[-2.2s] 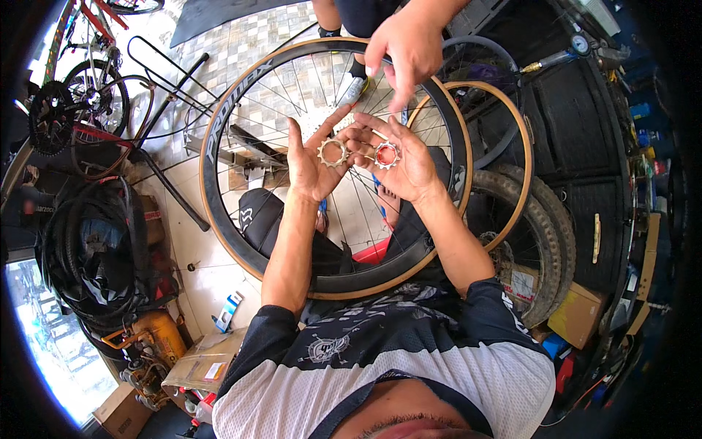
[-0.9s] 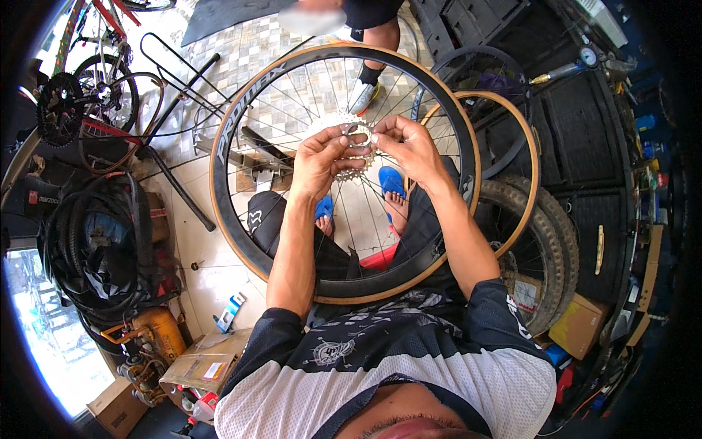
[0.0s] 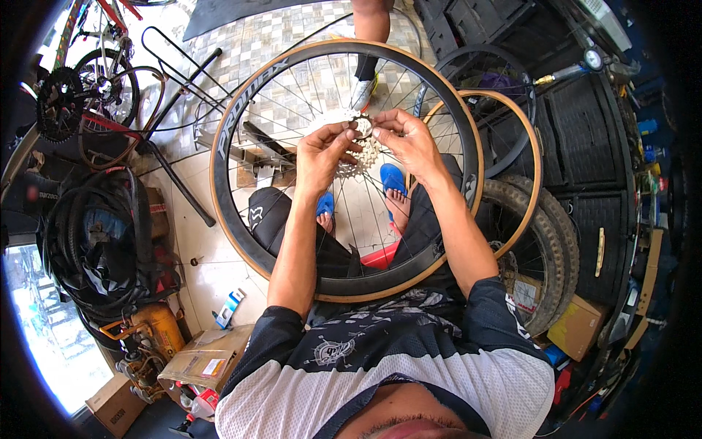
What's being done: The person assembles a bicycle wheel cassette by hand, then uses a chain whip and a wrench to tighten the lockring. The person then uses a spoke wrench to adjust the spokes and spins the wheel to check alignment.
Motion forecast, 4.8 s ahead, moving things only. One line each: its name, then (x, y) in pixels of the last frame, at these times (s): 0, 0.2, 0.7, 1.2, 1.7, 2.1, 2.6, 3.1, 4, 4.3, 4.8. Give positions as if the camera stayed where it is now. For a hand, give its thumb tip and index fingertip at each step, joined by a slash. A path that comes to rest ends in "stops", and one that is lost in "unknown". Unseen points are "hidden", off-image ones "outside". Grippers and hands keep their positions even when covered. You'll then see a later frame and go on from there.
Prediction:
small silver sprocket: (361, 127) (362, 131) (358, 123) (354, 122) (342, 128) (343, 131) (341, 131) (341, 131) hidden hidden hidden
small silver sprocket: hidden hidden hidden hidden hidden hidden hidden hidden (385, 132) (377, 127) (350, 118)
left hand: (351, 134)/(353, 123) (350, 131)/(352, 125) (348, 127)/(350, 119) (345, 126)/(345, 116) (331, 127)/(331, 119) (331, 131)/(329, 126) (330, 128)/(327, 121) (328, 129)/(326, 118) (381, 150)/(374, 132) (379, 145)/(373, 133) (330, 119)/(339, 120)
right hand: (374, 131)/(372, 118) (375, 131)/(370, 119) (369, 127)/(368, 121) (363, 126)/(361, 120) (355, 126)/(353, 118) (355, 131)/(355, 126) (352, 127)/(351, 117) (353, 128)/(353, 117) (418, 89)/(364, 96) (404, 92)/(359, 101) (372, 113)/(360, 112)

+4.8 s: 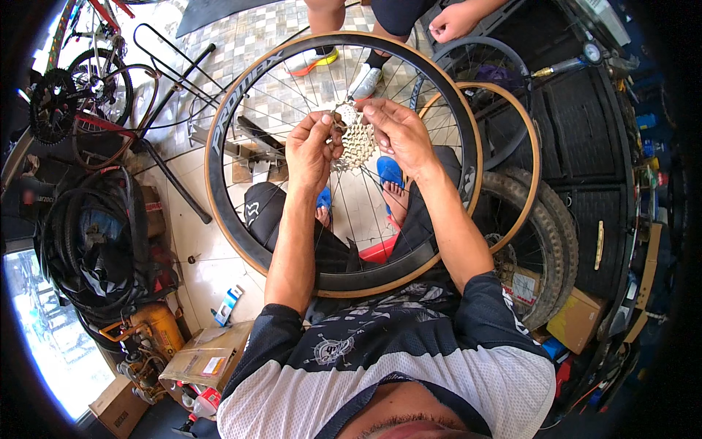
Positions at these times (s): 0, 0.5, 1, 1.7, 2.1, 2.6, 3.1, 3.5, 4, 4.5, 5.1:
left hand: (325, 116)/(335, 117) (324, 117)/(331, 115) (328, 114)/(335, 123) (316, 109)/(328, 120) (311, 109)/(327, 118) (315, 110)/(329, 118) (314, 110)/(328, 115) (319, 111)/(328, 115) (326, 112)/(330, 117) (328, 114)/(331, 116) (328, 118)/(326, 106)
right hand: (369, 110)/(356, 108) (356, 124)/(354, 116) (356, 133)/(349, 108) (349, 133)/(343, 111) (342, 132)/(339, 107) (343, 132)/(336, 105) (350, 129)/(336, 104) (355, 121)/(343, 102) (351, 122)/(348, 108) (345, 117)/(344, 109) (350, 114)/(346, 100)

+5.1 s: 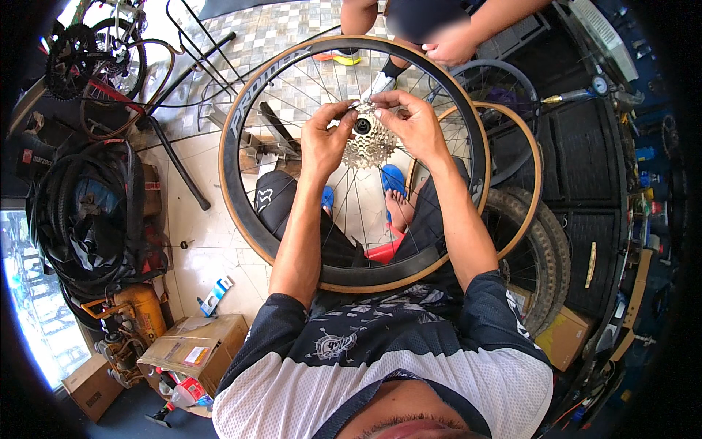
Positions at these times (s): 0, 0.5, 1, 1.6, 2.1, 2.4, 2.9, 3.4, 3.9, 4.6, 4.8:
small silver sprocket: (363, 106) (366, 108) (366, 112) (364, 118) (362, 124) stops
left hand: (354, 115)/(353, 104) (358, 115)/(355, 101) (354, 115)/(353, 107) (354, 122)/(351, 114) (352, 129)/(348, 121) (352, 130)/(348, 123) (351, 129)/(347, 122) (351, 124)/(347, 116) (366, 137)/(353, 114) (363, 145)/(354, 113) (361, 149)/(353, 111)
right hand: (376, 114)/(373, 100) (376, 112)/(374, 105) (380, 114)/(375, 104) (375, 117)/(372, 109) (372, 126)/(369, 118) (371, 126)/(369, 118) (371, 126)/(369, 118) (370, 124)/(367, 116) (394, 126)/(388, 108) (394, 115)/(391, 101) (392, 115)/(386, 97)

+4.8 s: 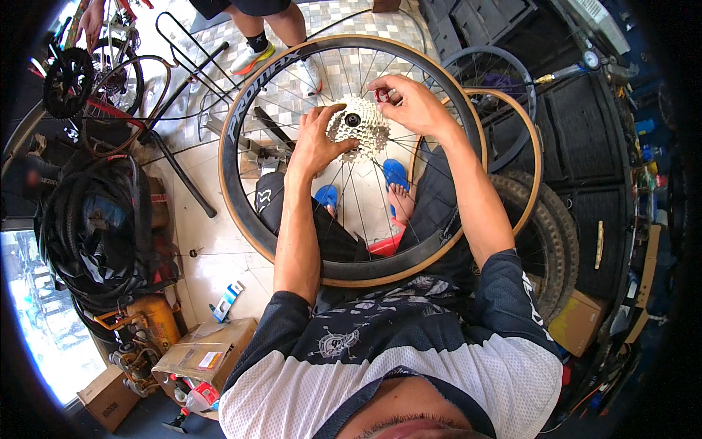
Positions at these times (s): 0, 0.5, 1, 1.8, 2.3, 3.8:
red cassette lockring: (383, 95) (353, 116) stops
left hand: (355, 144)/(344, 108) (341, 140)/(328, 104) (330, 129)/(320, 104) (325, 127)/(319, 110) stops
right hand: (381, 107)/(373, 90) (359, 125)/(352, 113) (357, 129)/(353, 116) (356, 127)/(351, 116) (361, 126)/(354, 113) (356, 123)/(360, 109)

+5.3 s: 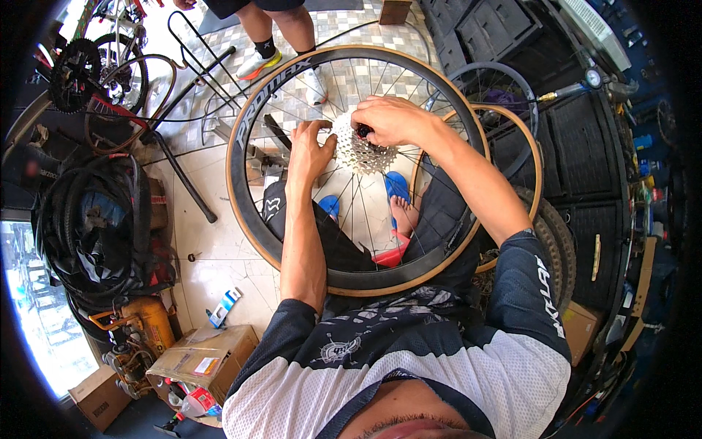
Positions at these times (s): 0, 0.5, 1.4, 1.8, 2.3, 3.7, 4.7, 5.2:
left hand: (334, 138)/(328, 124) (333, 138)/(328, 125) (336, 141)/(330, 128) (335, 138)/(330, 125) (335, 137)/(329, 124) (335, 137)/(329, 124) (324, 135)/(321, 125) (319, 128)/(321, 121)
right hand: (371, 137)/(363, 127) (364, 136)/(369, 124) (367, 141)/(365, 127) (366, 136)/(374, 121) (367, 137)/(370, 123) (370, 137)/(370, 123) (350, 138)/(351, 128) (347, 135)/(358, 129)

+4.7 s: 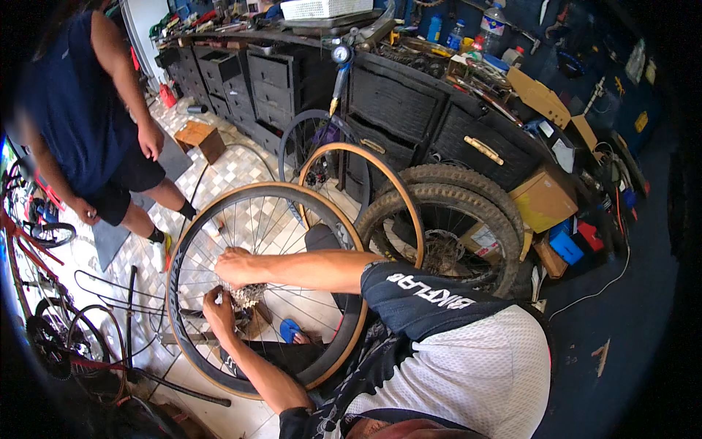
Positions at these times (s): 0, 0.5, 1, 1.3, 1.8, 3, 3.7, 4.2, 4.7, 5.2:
small dark lockring socket tool: hidden hidden hidden hidden hidden (468, 117) (237, 262) stops
left hand: (224, 293)/(217, 288) (217, 291)/(215, 285) (212, 288)/(208, 289) (207, 287)/(205, 294) (208, 286)/(202, 292) (212, 292)/(209, 294) (222, 278)/(226, 286) stops
right hand: (237, 282)/(233, 274) (232, 282)/(236, 271) (344, 212)/(347, 196) (411, 201)/(414, 190) (504, 130)/(504, 126) (472, 110)/(460, 109) (244, 262)/(231, 260) stops

